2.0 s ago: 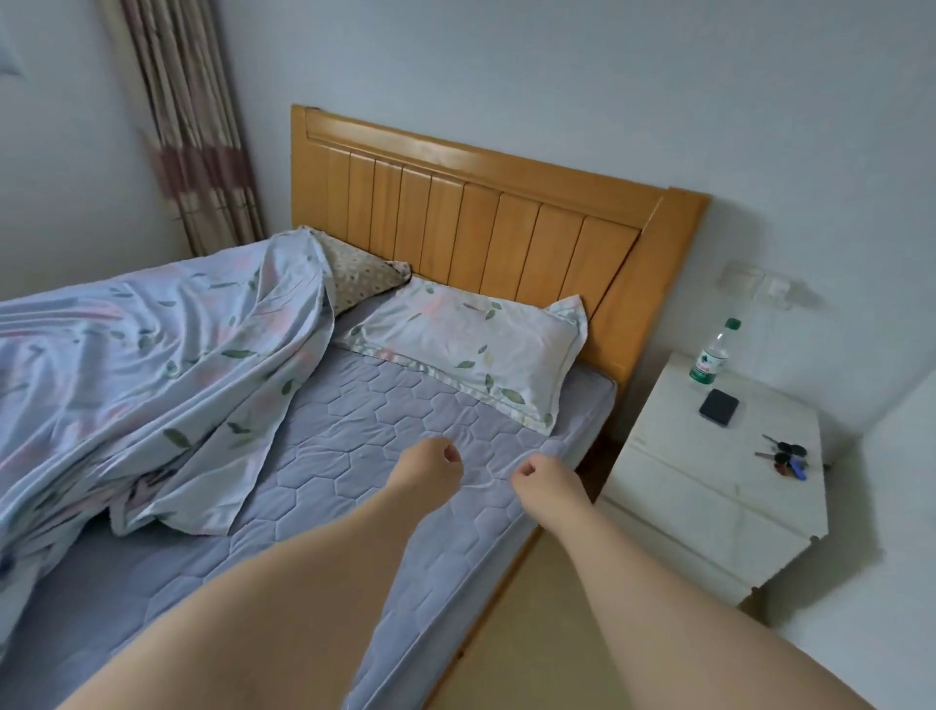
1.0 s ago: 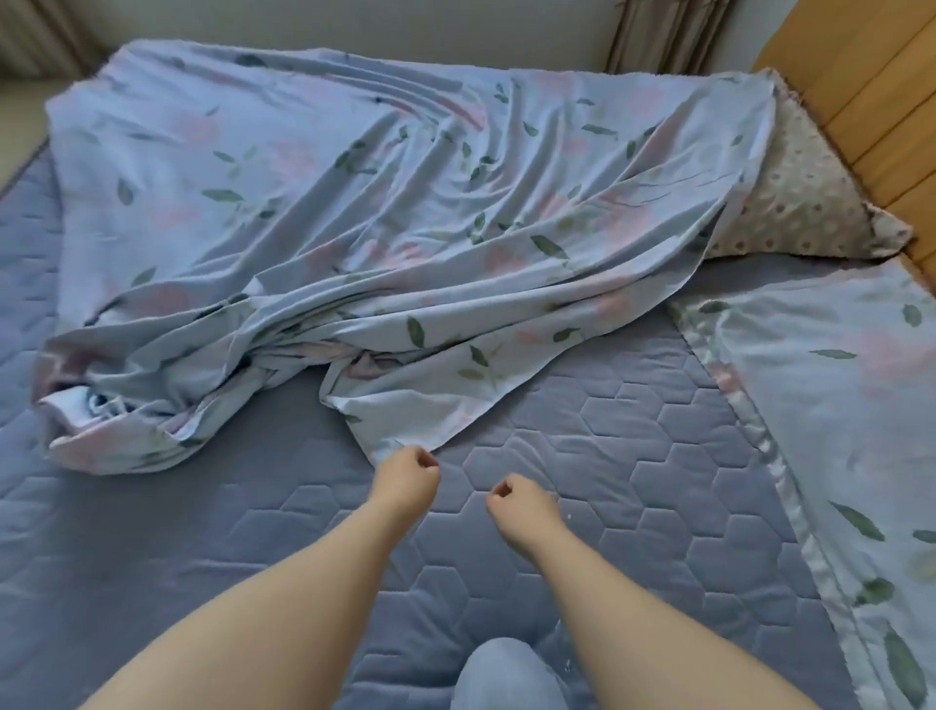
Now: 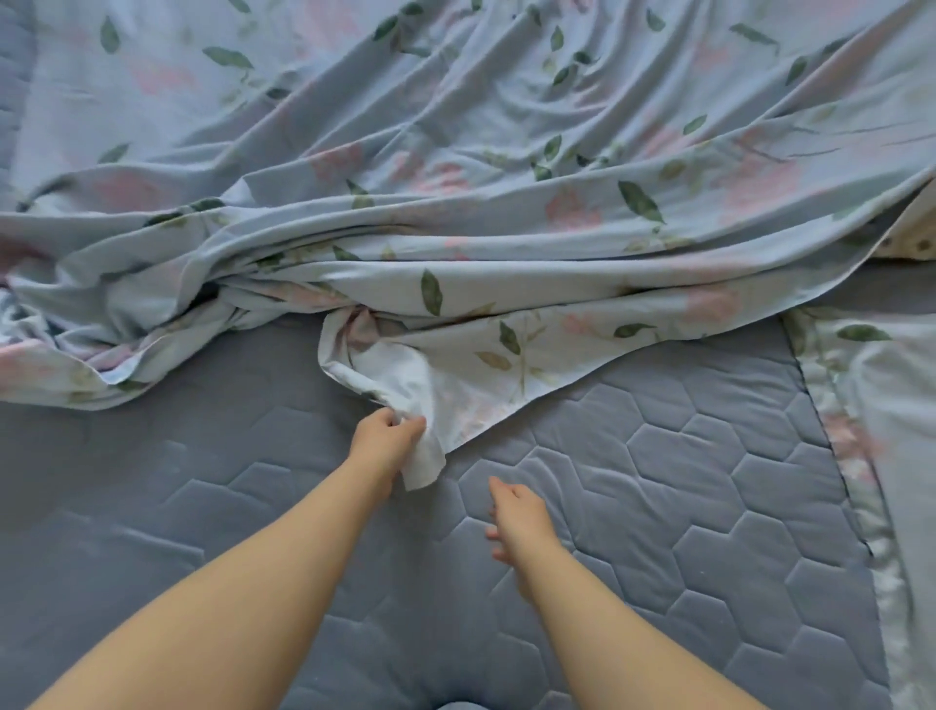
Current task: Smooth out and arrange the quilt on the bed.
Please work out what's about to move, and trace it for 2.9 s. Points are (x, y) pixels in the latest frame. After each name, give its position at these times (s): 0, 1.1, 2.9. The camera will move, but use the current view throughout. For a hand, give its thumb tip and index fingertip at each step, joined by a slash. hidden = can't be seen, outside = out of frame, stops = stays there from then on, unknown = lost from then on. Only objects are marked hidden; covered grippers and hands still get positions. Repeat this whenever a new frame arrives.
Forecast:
pale blue floral quilt: (439, 190) (152, 633) hidden

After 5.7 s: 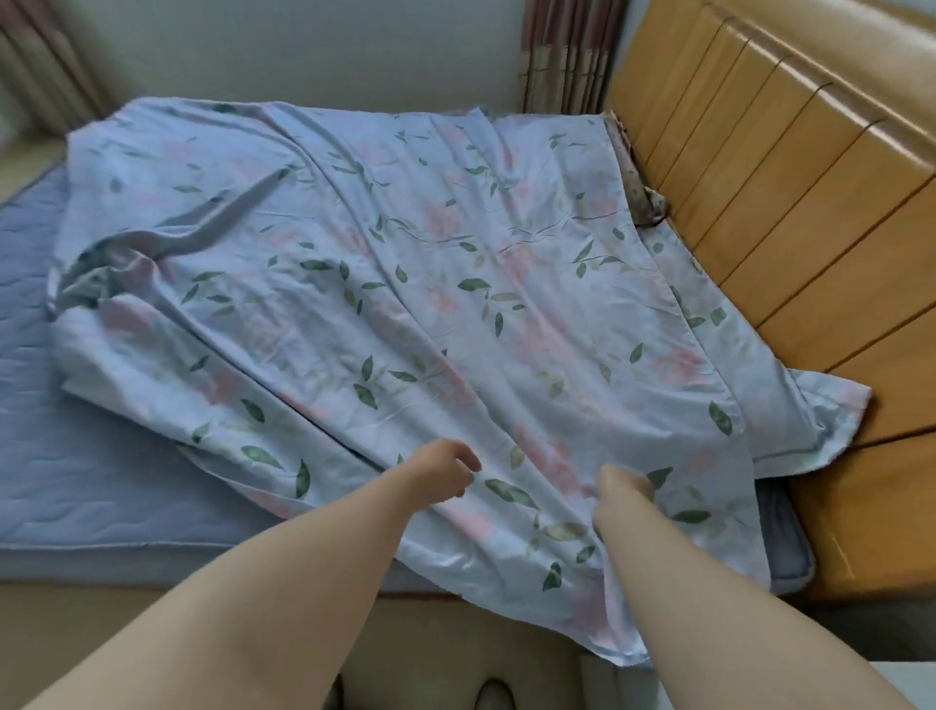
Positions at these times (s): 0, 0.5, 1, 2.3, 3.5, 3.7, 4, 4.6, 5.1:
pale blue floral quilt: (417, 322) (417, 322) (417, 322) (146, 219) outside outside outside outside outside
left hand: (467, 471)/(477, 468) (117, 438)/(149, 435) (48, 434)/(72, 434) (12, 392)/(5, 373) outside outside outside outside outside

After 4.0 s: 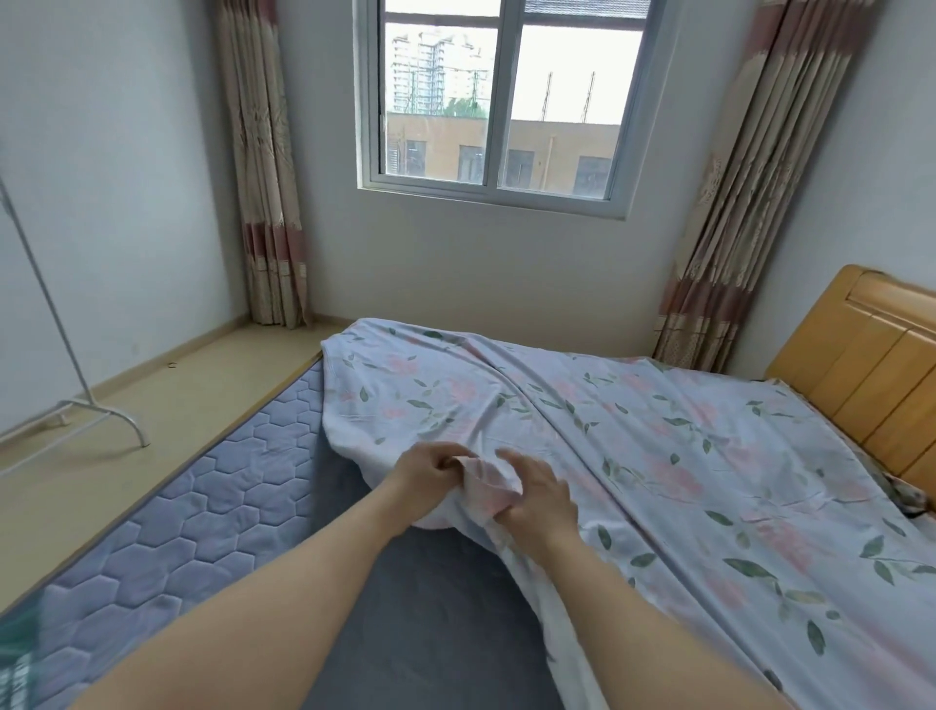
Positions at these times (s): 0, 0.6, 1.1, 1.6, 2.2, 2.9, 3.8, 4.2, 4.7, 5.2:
pale blue floral quilt: (629, 468) (635, 466) (620, 465) (599, 469) (531, 500) (527, 517) (459, 549) (445, 548) (418, 557) (424, 543)
left hand: (456, 470)/(482, 469) (410, 422)/(420, 435) (389, 437)/(400, 437) (372, 472)/(387, 458) (208, 582)/(279, 499) (212, 563)/(239, 566) (56, 616)/(80, 612) (39, 655)/(10, 643) outside (21, 615)/(3, 629)
right hand: (498, 499)/(492, 460) (501, 456)/(494, 431) (486, 414)/(469, 405) (473, 467)/(457, 466) (308, 578)/(304, 572) (261, 595)/(228, 593) (103, 702)/outside outside outside (32, 657)/(8, 636)

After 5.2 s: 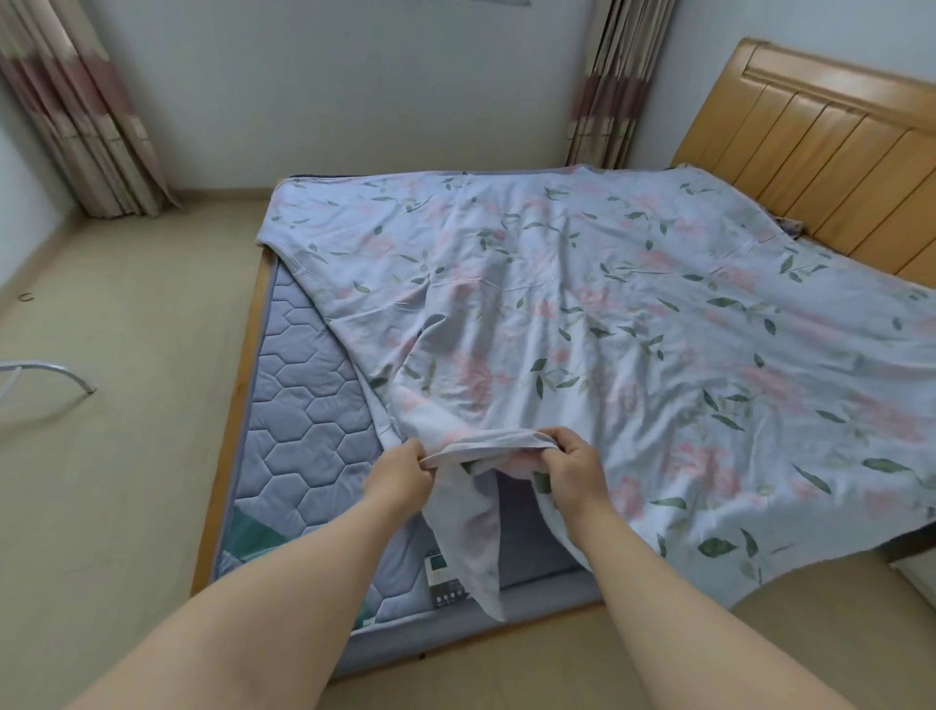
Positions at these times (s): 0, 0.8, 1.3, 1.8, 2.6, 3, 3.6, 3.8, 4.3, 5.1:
pale blue floral quilt: (585, 337) (614, 291) (599, 285) (580, 287) (297, 425) (210, 447) (526, 329) stops
left hand: (425, 460)/(425, 472) (386, 360)/(393, 373) (419, 331)/(421, 312) (288, 291)/(310, 271) outside outside outside outside (67, 267)/(95, 277) (168, 176)/(181, 186)
right hand: (534, 451)/(521, 442) (519, 294)/(503, 298) (459, 312)/(441, 320) (410, 353)/(406, 373) (53, 706)/outside outside (21, 553)/(12, 564) (75, 437)/(68, 443) (143, 294)/(137, 299) (208, 198)/(206, 201)

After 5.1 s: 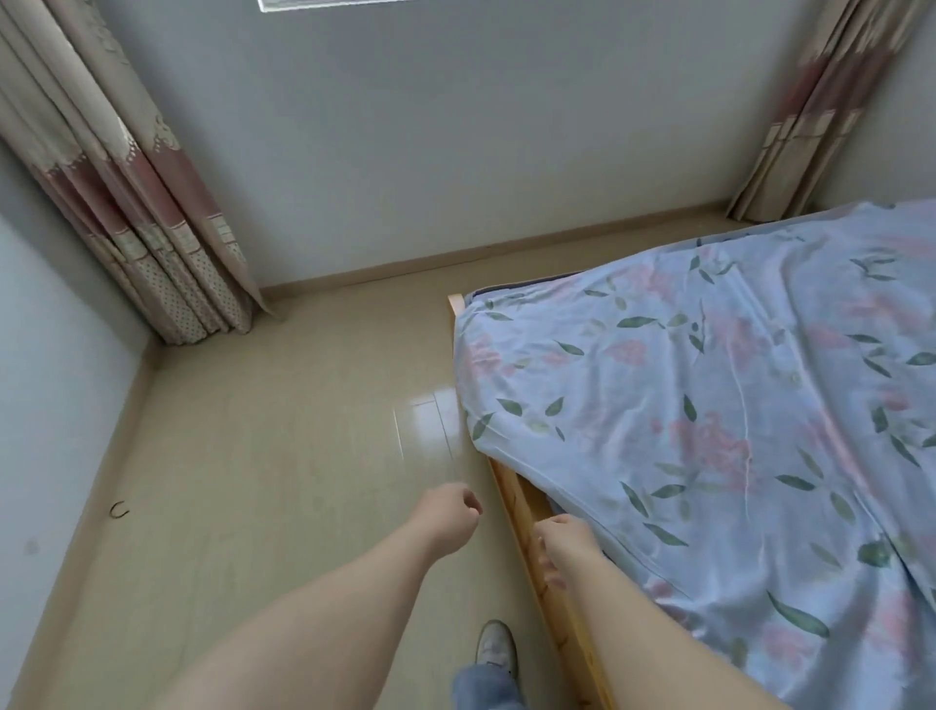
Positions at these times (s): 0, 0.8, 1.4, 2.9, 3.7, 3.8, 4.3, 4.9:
pale blue floral quilt: (760, 425) (760, 425) (749, 453) (818, 440) (710, 443) (696, 432) (663, 334) (598, 319)
left hand: (466, 507)/(482, 510) (526, 465)/(563, 447) (569, 490)/(601, 478) (641, 455)/(636, 458) (539, 428)/(562, 408) (534, 405)/(542, 402) (526, 352)/(527, 361) (492, 308)/(484, 312)
right hand: (541, 529)/(531, 528) (569, 512)/(587, 514) (612, 513)/(644, 495) (658, 523)/(653, 529) (559, 516)/(570, 524) (556, 512)/(559, 515) (496, 362)/(503, 365) (482, 350)/(489, 342)

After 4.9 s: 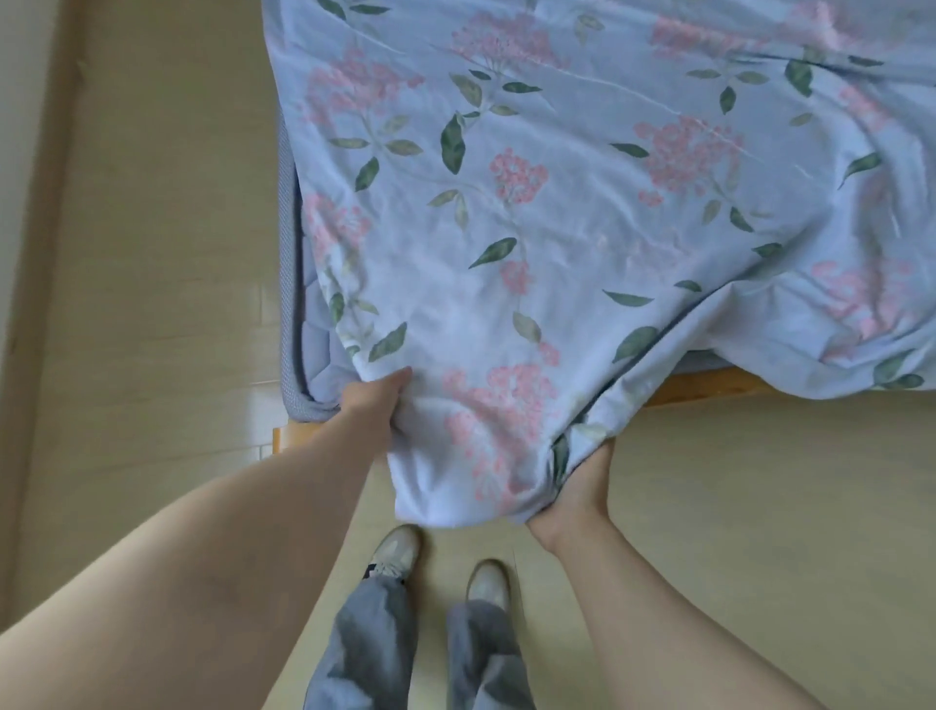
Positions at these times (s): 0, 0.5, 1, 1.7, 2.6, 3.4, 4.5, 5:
pale blue floral quilt: (629, 168) (502, 178) (373, 280) (409, 170) (683, 104) stops
left hand: (412, 366)/(380, 386) (247, 338)/(252, 326) (108, 373)/(118, 359) (145, 392)/(173, 360) outside outside outside outside
right hand: (588, 411)/(538, 393) (359, 493)/(374, 495) (219, 562)/(249, 568) (223, 558)/(243, 573) (4, 4)/outside outside outside outside

